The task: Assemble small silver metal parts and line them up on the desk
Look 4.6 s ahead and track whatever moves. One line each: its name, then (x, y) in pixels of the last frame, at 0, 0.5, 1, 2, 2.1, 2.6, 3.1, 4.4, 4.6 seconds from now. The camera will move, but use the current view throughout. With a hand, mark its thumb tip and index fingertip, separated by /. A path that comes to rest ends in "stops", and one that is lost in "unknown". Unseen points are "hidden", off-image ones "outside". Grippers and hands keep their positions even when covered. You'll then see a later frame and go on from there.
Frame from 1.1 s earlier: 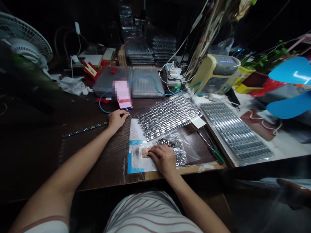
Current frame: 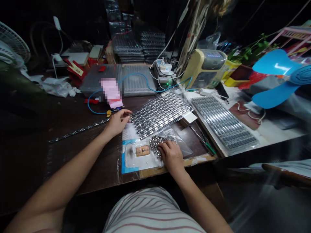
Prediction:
small silver metal part: (131, 116) (142, 149) (143, 150) (145, 147) (147, 149) (148, 150) (119, 118) hidden hidden
small silver metal part: hidden hidden hidden hidden hidden hidden hidden (128, 136) (136, 146)
left hand: (130, 116)/(132, 114) (142, 150)/(144, 148) (144, 150)/(145, 150) (146, 147)/(147, 145) (148, 149)/(149, 147) (149, 150)/(149, 150) (120, 120)/(120, 120) (128, 137)/(130, 135) (134, 147)/(138, 146)
right hand: (159, 146)/(159, 145) (161, 145)/(158, 144) (161, 144)/(156, 142) (156, 145)/(155, 144) (157, 144)/(155, 143) (159, 145)/(156, 143) (153, 147)/(154, 147) (153, 147)/(153, 139) (156, 147)/(155, 146)

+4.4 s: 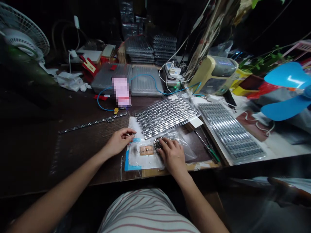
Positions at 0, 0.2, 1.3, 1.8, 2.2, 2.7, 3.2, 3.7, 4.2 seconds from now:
small silver metal part: (134, 134) (140, 145) (146, 149) (144, 145) (143, 144) (152, 148) (152, 150) (126, 118) (115, 118)
left hand: (134, 136)/(136, 133) (139, 146)/(142, 145) (147, 150)/(148, 149) (142, 145)/(144, 143) (142, 145)/(144, 144) (151, 148)/(153, 146) (152, 151)/(153, 149) (126, 120)/(127, 119) (116, 117)/(116, 117)
right hand: (157, 147)/(157, 140) (160, 148)/(159, 147) (164, 146)/(160, 142) (145, 149)/(144, 148) (159, 147)/(157, 144) (165, 145)/(162, 144) (164, 145)/(160, 143) (150, 150)/(150, 150) (145, 149)/(144, 149)

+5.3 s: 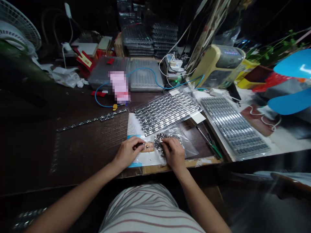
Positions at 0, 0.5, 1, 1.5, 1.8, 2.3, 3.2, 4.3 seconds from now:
small silver metal part: (144, 145) (147, 147) (143, 142) (143, 142) (146, 141) (153, 147) (114, 116) hidden
left hand: (143, 145)/(145, 143) (147, 147)/(148, 146) (143, 143)/(145, 141) (142, 143)/(144, 141) (146, 142)/(148, 139) (153, 147)/(154, 146) (113, 115)/(114, 116) (141, 142)/(143, 140)
right hand: (163, 142)/(161, 141) (162, 143)/(159, 141) (145, 146)/(145, 144) (159, 145)/(158, 143) (163, 143)/(160, 141) (163, 143)/(160, 142) (147, 147)/(147, 145) (162, 142)/(159, 138)

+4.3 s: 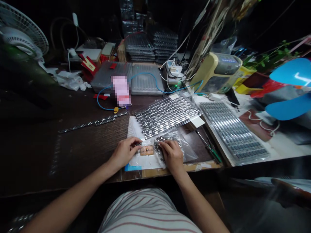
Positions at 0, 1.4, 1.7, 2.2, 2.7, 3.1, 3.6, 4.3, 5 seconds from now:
small silver metal part: (140, 144) (145, 147) (145, 145) (152, 150) (152, 150) (123, 115) hidden hidden hidden
small silver metal part: hidden hidden hidden hidden hidden hidden hidden (137, 135) (147, 150)
left hand: (141, 145)/(143, 143) (144, 146)/(146, 145) (144, 146)/(145, 145) (153, 151)/(154, 149) (154, 152)/(155, 152) (123, 115)/(124, 116) (127, 115)/(127, 116) (136, 137)/(139, 134) (147, 150)/(148, 149)
right hand: (162, 145)/(159, 141) (154, 148)/(153, 140) (161, 148)/(160, 147) (166, 147)/(162, 146) (166, 148)/(162, 144) (150, 150)/(149, 149) (147, 150)/(145, 149) (161, 148)/(160, 146) (164, 145)/(160, 142)

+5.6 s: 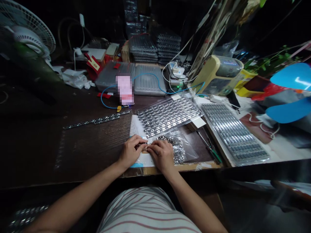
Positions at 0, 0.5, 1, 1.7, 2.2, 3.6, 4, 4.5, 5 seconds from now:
green-handled screwdriver: (209, 148) (209, 148) (209, 148) (209, 148) (209, 148) (167, 160) (165, 159) stops
small silver metal part: (146, 144) (146, 142) (154, 148) (155, 148) (154, 144) (151, 145) stops
left hand: (145, 143)/(147, 142) (144, 143)/(147, 142) (155, 148)/(157, 147) (154, 149)/(156, 149) (152, 144)/(154, 142) (153, 146)/(152, 141) (152, 147)/(152, 146) stops
right hand: (148, 148)/(148, 147) (161, 146)/(160, 142) (167, 144)/(164, 140) (165, 145)/(163, 144) (164, 144)/(162, 140) (167, 159)/(160, 157) (163, 160)/(156, 155) (160, 157)/(160, 158) (157, 155)/(160, 158)

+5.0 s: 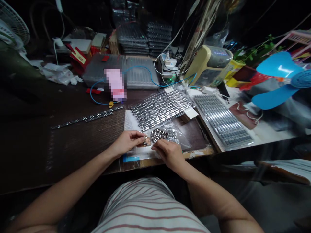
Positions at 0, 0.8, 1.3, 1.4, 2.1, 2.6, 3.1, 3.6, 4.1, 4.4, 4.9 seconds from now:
green-handled screwdriver: (159, 149) (159, 151) (158, 153) (158, 146) (158, 145) (156, 151) (156, 146) (155, 147) (203, 136) stops
small silver metal part: (145, 140) (141, 136) (140, 136) (141, 135) (141, 133) (140, 134) (139, 132) (138, 133) (117, 110) (113, 111) hidden
left hand: (147, 139)/(147, 137) (142, 137)/(142, 135) (142, 136)/(141, 134) (141, 134)/(141, 132) (142, 133)/(141, 131) (141, 136)/(141, 133) (140, 132)/(140, 131) (140, 135)/(140, 132) (117, 109)/(118, 109) (113, 111)/(113, 111) (131, 108)/(132, 108)
right hand: (153, 147)/(155, 150) (160, 149)/(157, 153) (159, 150)/(157, 154) (159, 149)/(160, 146) (160, 146)/(160, 146) (158, 147)/(161, 147) (157, 148)/(157, 142) (155, 150)/(156, 148) (204, 139)/(205, 134) (180, 138)/(177, 131) (161, 136)/(159, 135)

